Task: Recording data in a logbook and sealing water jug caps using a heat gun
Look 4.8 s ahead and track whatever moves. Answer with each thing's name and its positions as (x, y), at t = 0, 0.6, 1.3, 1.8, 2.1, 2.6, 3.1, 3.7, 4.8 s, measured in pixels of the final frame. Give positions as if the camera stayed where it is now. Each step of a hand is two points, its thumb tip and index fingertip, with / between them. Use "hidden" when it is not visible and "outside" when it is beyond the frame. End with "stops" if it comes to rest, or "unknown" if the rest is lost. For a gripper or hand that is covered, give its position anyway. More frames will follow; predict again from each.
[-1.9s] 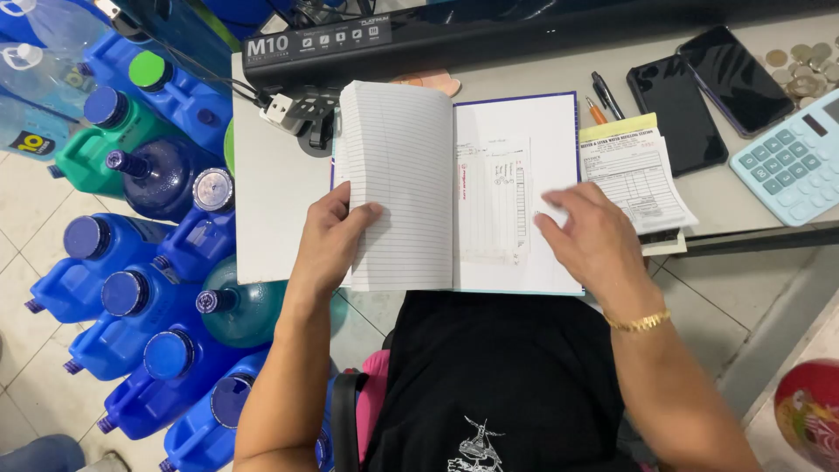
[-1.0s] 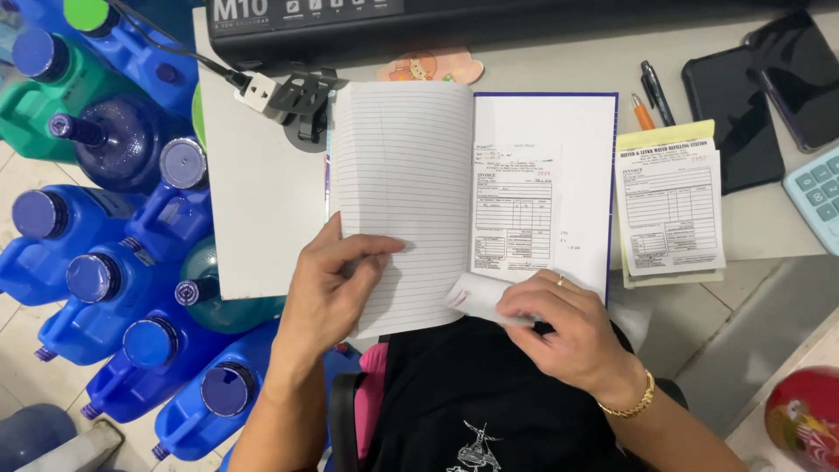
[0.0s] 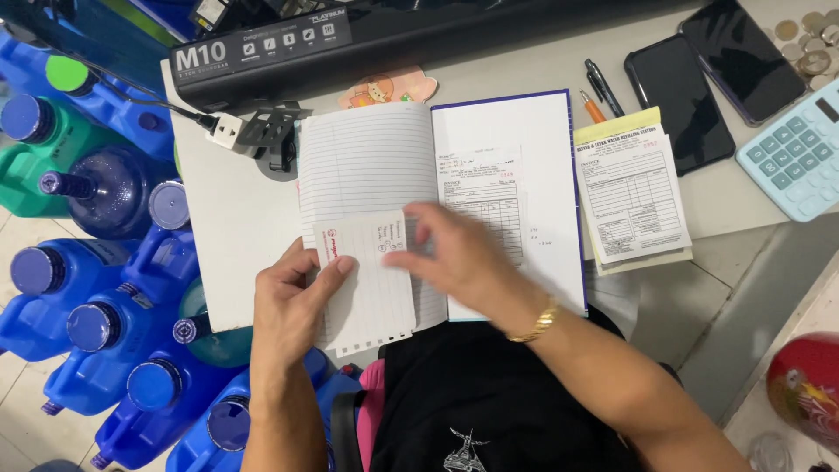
small note sheet with red logo: (366, 282) (380, 291) (386, 289) (404, 276) (435, 263) (494, 238) hidden hidden hidden
white invoice slip: (481, 203) (481, 203) (491, 208) (610, 215) (414, 284) (587, 194) (664, 204) (655, 240) outside
left hand: (350, 260)/(345, 277) (359, 267)/(351, 291) (367, 265)/(358, 288) (380, 249)/(376, 277) (387, 250)/(395, 252) (428, 270)/(424, 214) (557, 254)/(570, 216) (589, 233)/(583, 245) outside
right hand: (388, 260)/(407, 213) (497, 230)/(506, 193) (505, 187)/(498, 172) (560, 188)/(548, 189) (445, 253)/(434, 249) (636, 165)/(615, 152) (717, 179)/(717, 158) (680, 202)/(673, 183) unknown

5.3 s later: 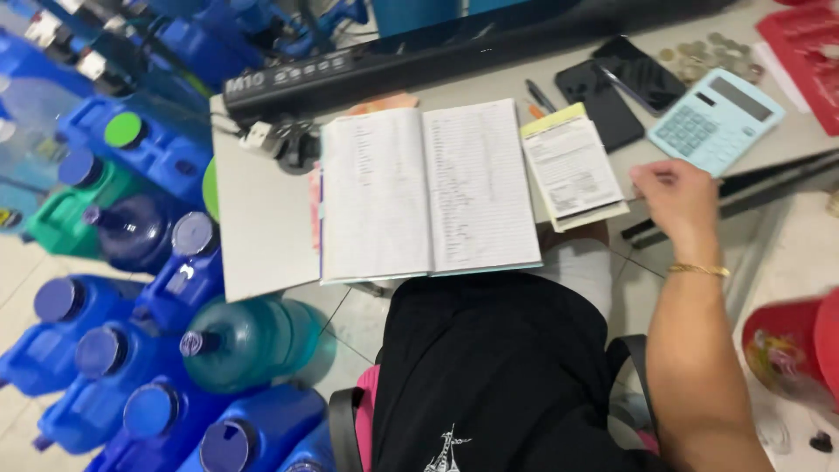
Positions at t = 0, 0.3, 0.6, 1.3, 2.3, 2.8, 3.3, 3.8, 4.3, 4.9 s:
purple record book: (429, 193) (429, 193) (429, 193) (429, 193) (429, 193) (429, 193) (433, 194) (445, 183) (437, 178) (437, 169)
yellow-topped invoice pad: (572, 167) (569, 170) (567, 175) (590, 212) (810, 259) stops
right hand: (631, 175)/(641, 173) (597, 169)/(618, 176) (587, 177)/(594, 181) (653, 205)/(652, 204) outside outside unknown

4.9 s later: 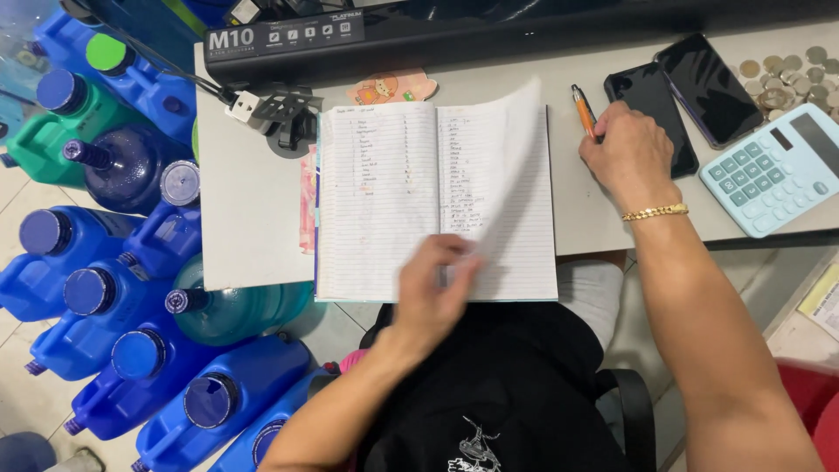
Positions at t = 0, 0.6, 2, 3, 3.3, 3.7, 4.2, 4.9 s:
orange pen: (585, 115) (589, 126) (582, 116) (599, 122) (567, 186) (602, 149) (629, 180) (554, 185)
black pen: (586, 102) (599, 92) (609, 137) stops
left hand: (476, 258)/(461, 268) (339, 279)/(321, 309) (340, 283)/(316, 310) (340, 285)/(314, 313) (341, 287)/(314, 316) (363, 291)/(352, 310) (523, 349)/(540, 325) (326, 278)/(308, 281)
right hand: (591, 142)/(599, 137) (590, 123)/(619, 122) (572, 161)/(585, 142) (604, 158)/(612, 150) (568, 204)/(576, 205) (604, 187)/(612, 183) (621, 203)/(627, 196) (551, 203)/(557, 196)

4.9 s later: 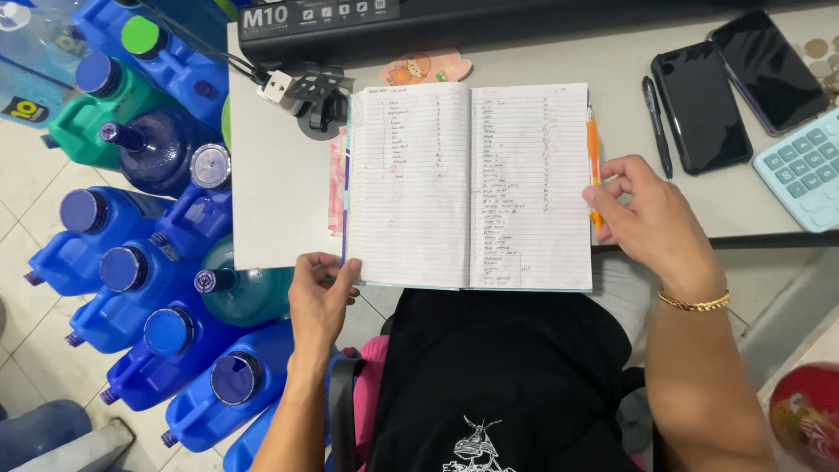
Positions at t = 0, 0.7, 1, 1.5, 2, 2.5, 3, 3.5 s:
purple record book: (468, 187) (487, 190) (503, 182) (496, 182) (500, 179) (545, 158) (562, 163) (562, 163)
orange pen: (594, 170) (604, 172) (606, 150) (519, 123) (504, 144) hidden hidden hidden
black pen: (657, 127) (657, 127) (657, 127) (657, 127) (651, 109) (620, 113) hidden hidden
pink banknotes: (336, 184) (336, 184) (336, 184) (336, 184) (336, 184) (336, 184) (356, 183) (358, 187)
left hand: (354, 262)/(335, 264) (397, 273)/(387, 261) (416, 267)/(404, 253) (419, 261)/(403, 250) (420, 265)/(405, 247) (539, 288)/(512, 211) (335, 202)/(328, 166) (354, 185)/(346, 158)
right hand: (590, 190)/(595, 183) (601, 197)/(607, 190) (598, 177)/(607, 169) (518, 160)/(526, 153) (655, 123)/(670, 122) (617, 115)/(627, 132) (528, 119)/(524, 104) (358, 159)/(371, 129)

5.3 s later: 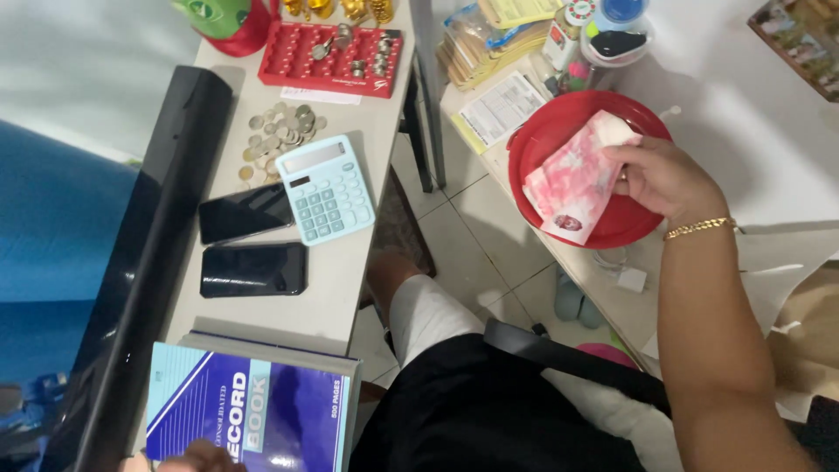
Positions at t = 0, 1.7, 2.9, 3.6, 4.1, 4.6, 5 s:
purple record book: (252, 409) (285, 400) (263, 445) outside stops
orange pen: outside outside outside (191, 369) (157, 423) (134, 385) (115, 416)
left hand: (208, 446)/(224, 441) (163, 314)/(144, 312) outside outside/(236, 462) outside/(231, 457) outside/(221, 461) outside/(267, 431)
right hand: (605, 151)/(598, 151) (503, 177)/(498, 161) (244, 447)/(243, 421) (237, 326)/(242, 311) (219, 357)/(186, 353) (190, 326)/(181, 323) (161, 373)/(151, 358)

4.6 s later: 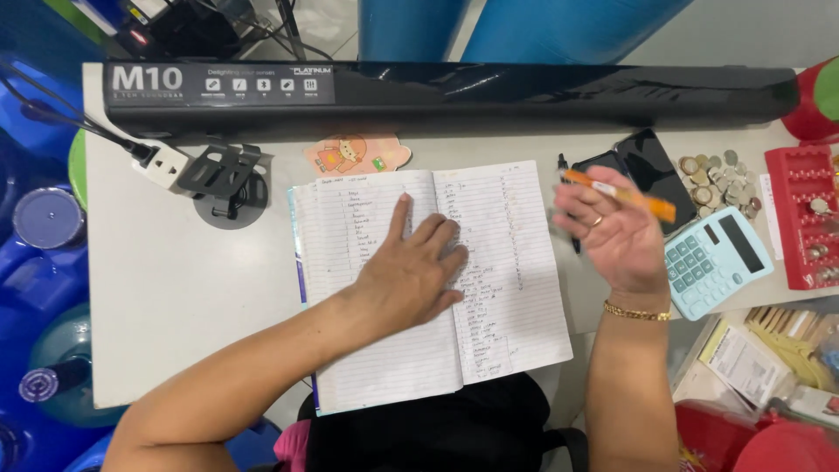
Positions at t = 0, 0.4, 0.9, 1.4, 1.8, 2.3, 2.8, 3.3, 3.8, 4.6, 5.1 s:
orange pen: (619, 194) (567, 178) (585, 192) (574, 196) (575, 200) (586, 205) (582, 211) (579, 213) (579, 213) (590, 241) (591, 261)
left hand: (459, 295)/(460, 257) (481, 342)/(495, 291) stops
right hand: (636, 206)/(592, 173) (543, 171)/(536, 145) (535, 168)/(551, 197) (529, 173)/(548, 204) (535, 175)/(548, 203) (535, 189)/(552, 218) (534, 192)/(551, 221) (532, 195)/(551, 223) (535, 193)/(552, 222) (541, 220)/(556, 249) (543, 233)/(560, 262)

